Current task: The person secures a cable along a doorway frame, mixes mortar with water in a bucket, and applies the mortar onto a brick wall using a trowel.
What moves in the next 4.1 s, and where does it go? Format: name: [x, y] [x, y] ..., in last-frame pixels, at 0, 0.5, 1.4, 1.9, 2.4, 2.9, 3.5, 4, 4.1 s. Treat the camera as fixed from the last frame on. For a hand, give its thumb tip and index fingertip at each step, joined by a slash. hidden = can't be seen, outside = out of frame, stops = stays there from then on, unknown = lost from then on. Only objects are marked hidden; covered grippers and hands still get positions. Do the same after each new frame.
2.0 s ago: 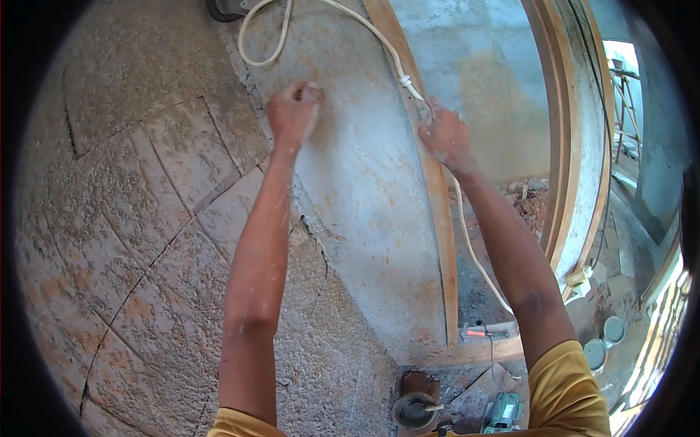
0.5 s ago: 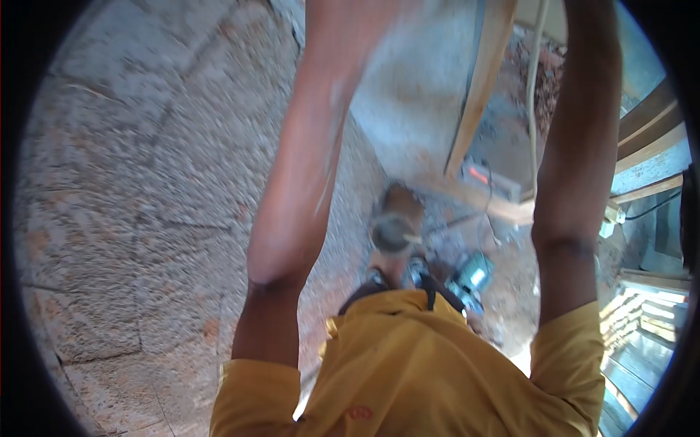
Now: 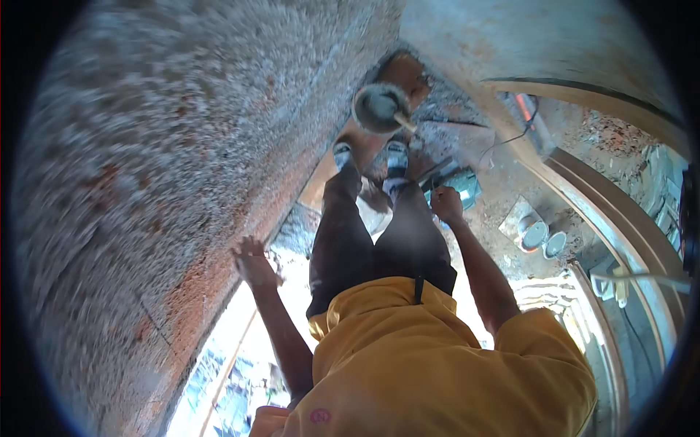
round mortar bucket: [381, 108] [381, 108] [381, 108] [383, 108] [385, 131] [344, 203] [313, 236] [320, 240] [324, 240]
pointed trowel with wooden handle: [398, 117] [398, 117] [398, 117] [402, 116] [406, 124] [366, 204] [331, 245] [341, 240] [334, 245]
left hand: [241, 241]/[239, 237] [236, 240]/[229, 235] [343, 185]/[342, 183] [369, 122]/[365, 122] [373, 144]/[371, 146] [326, 223]/[324, 226] [297, 267]/[295, 265] stops
right hand: [436, 189]/[438, 193] [422, 158]/[423, 161] [399, 140]/[402, 129] [398, 136]/[403, 133] [404, 141]/[408, 132] [359, 223]/[364, 216] [323, 261]/[326, 254] [336, 267]/[342, 259] [335, 270]/[342, 264]

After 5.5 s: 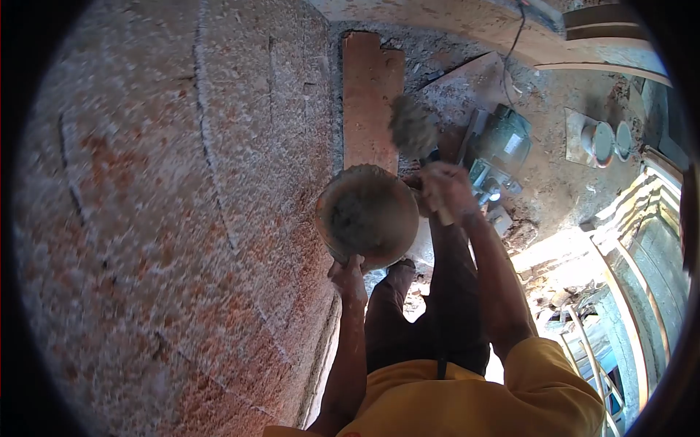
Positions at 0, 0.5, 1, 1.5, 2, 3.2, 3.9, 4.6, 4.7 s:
round mortar bucket: [367, 216] [357, 227] [383, 212] [367, 202] [360, 231] [357, 216] [353, 256] [379, 234] [379, 227]
pointed trowel with wooden handle: [422, 147] [310, 79] [403, 208] [390, 148] [301, 73] [371, 230] [274, 98] [393, 251] [392, 243]
left hand: [359, 257]/[355, 252] [358, 259]/[358, 261] [372, 250]/[371, 252] [362, 240]/[359, 236] [365, 261]/[363, 263] [347, 259]/[346, 253] [355, 291]/[352, 287] [363, 280]/[363, 281] [364, 273]/[362, 270]
right hand: [430, 172]/[424, 180] [318, 115]/[320, 115] [412, 221]/[417, 216] [408, 180]/[406, 191] [319, 107]/[323, 110] [395, 251]/[399, 256] [271, 163]/[277, 165] [413, 278]/[415, 274] [413, 271]/[414, 271]

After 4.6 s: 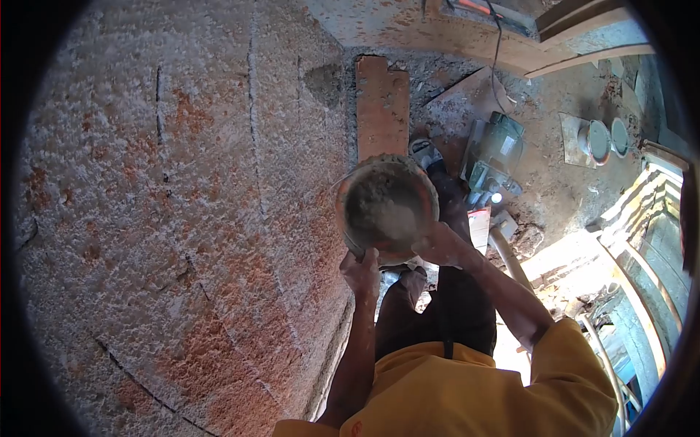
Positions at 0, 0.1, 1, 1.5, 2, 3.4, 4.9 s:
round mortar bucket: [386, 209] [386, 204] [373, 229] [384, 216] [380, 228] [373, 246] [357, 260]
pointed trowel with wooden handle: [398, 222] [397, 212] [333, 129] [415, 211] [385, 247] [394, 242] [343, 89]
left hand: [372, 249]/[373, 252] [374, 244]/[372, 243] [372, 255]/[371, 254] [371, 253]/[369, 259] [360, 268]/[359, 267] [359, 279]/[357, 281] [351, 298]/[349, 293]
right hand: [416, 244]/[419, 244] [416, 234]/[417, 237] [345, 165]/[348, 161] [421, 228]/[425, 222] [404, 272]/[409, 269] [411, 256]/[416, 248] [353, 131]/[361, 134]

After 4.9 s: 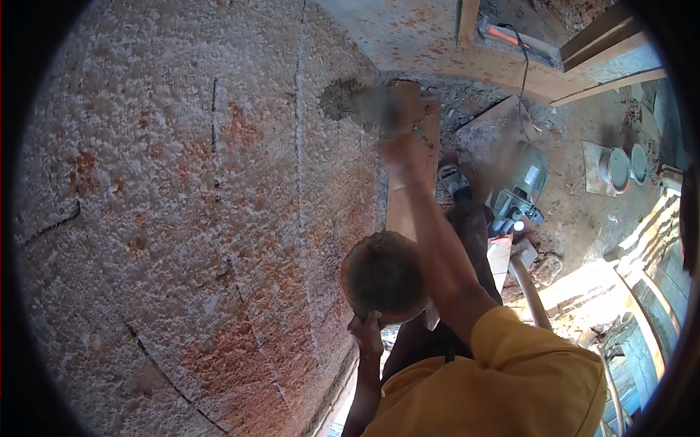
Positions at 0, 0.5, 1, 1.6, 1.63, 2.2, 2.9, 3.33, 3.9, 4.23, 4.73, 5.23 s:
round mortar bucket: [384, 277] [408, 268] [404, 279] [386, 264] [386, 259] [376, 266] [390, 277] [406, 266] [395, 248] [377, 275] [391, 239] [389, 191]
pointed trowel with wooden handle: [382, 115] [418, 259] [422, 271] [388, 277] [390, 275] [548, 157] [411, 273] [415, 256] [454, 181] [487, 105] [407, 215] [406, 220]
left hand: [375, 313]/[373, 309] [385, 301]/[380, 299] [374, 303]/[367, 299] [361, 299]/[358, 298] [360, 297]/[356, 294] [360, 303]/[359, 301] [373, 310]/[371, 309] [379, 299]/[378, 296] [375, 285]/[373, 281] [364, 310]/[363, 310] [374, 263]/[376, 264] [377, 230]/[366, 228]
right hand: [389, 156]/[397, 159] [422, 286]/[424, 280] [426, 292]/[429, 283] [406, 306]/[407, 300] [406, 301]/[407, 294] [514, 194]/[505, 196] [418, 292]/[420, 284] [431, 291]/[437, 285] [465, 218]/[459, 226] [438, 127]/[441, 134] [406, 227]/[403, 219] [441, 211]/[438, 200]

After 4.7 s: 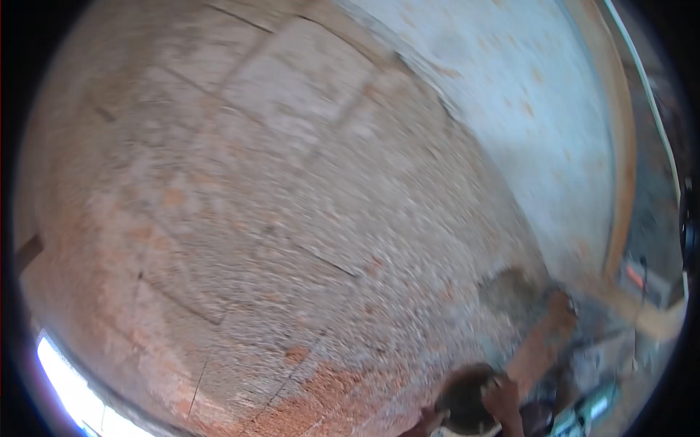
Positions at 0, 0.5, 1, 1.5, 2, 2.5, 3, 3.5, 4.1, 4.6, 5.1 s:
round mortar bucket: [470, 400] [492, 370] [483, 384] [477, 391] [471, 388] [432, 408] [447, 421] [456, 416] [462, 408] [419, 420] [436, 421]
pointed trowel with wooden handle: [489, 388] [487, 390] [484, 392] [480, 401] [459, 399] [566, 359] [454, 434] [458, 424] [446, 421] [583, 407] [445, 426]
left hand: [449, 406]/[449, 408] [468, 386]/[463, 383] [458, 386]/[454, 385] [449, 397]/[443, 397] [441, 401]/[441, 398] [405, 420]/[407, 415] [420, 427]/[420, 425] [429, 419]/[423, 419] [430, 418]/[433, 413] [390, 432]/[390, 430] [410, 433]/[414, 426]
right hand: [483, 394]/[486, 389] [509, 398]/[514, 391] [483, 408]/[489, 407] [477, 414]/[479, 422] [453, 420]/[450, 426] [524, 364]/[526, 368] outside outside outside [543, 403]/[551, 398] [449, 429]/[452, 427]

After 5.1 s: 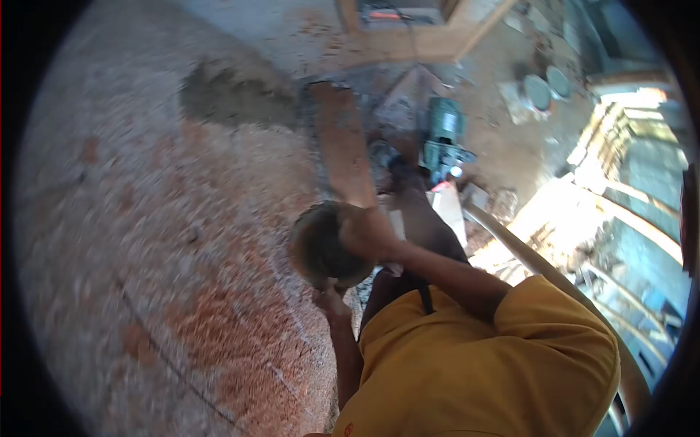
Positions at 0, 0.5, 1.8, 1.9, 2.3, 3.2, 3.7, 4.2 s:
round mortar bucket: [331, 245] [330, 219] [366, 327] [375, 327] [460, 335] [584, 296] [576, 306] [519, 362]
pointed trowel with wooden handle: [341, 229] [519, 207] [571, 305] [570, 307] [540, 351] [513, 381] [478, 364] [447, 334]
left hand: [332, 278]/[326, 271] [320, 253]/[317, 248] [345, 348]/[341, 342] [355, 347]/[349, 342] [442, 350]/[437, 346] [582, 302]/[582, 294] [586, 301]/[587, 296] [534, 360]/[534, 358]
right hand: [349, 227]/[348, 224] [506, 224]/[509, 226] [551, 325]/[561, 317] [551, 325]/[558, 319] [527, 366]/[522, 364] [511, 382]/[505, 383] [487, 362]/[478, 358] [461, 333]/[453, 324]

